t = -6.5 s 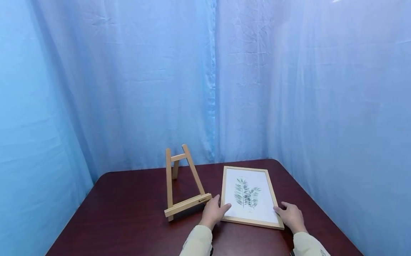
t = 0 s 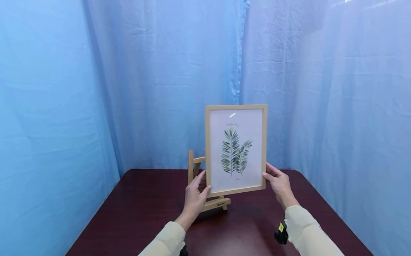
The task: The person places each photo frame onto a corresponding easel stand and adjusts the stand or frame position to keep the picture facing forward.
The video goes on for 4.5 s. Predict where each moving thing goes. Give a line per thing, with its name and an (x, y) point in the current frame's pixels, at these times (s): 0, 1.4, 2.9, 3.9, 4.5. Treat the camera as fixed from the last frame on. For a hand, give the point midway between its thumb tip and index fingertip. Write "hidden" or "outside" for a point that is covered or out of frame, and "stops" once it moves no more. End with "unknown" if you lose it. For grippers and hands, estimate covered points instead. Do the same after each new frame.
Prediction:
small wooden easel stand: (202, 189) (202, 189) (202, 189) (237, 197) hidden

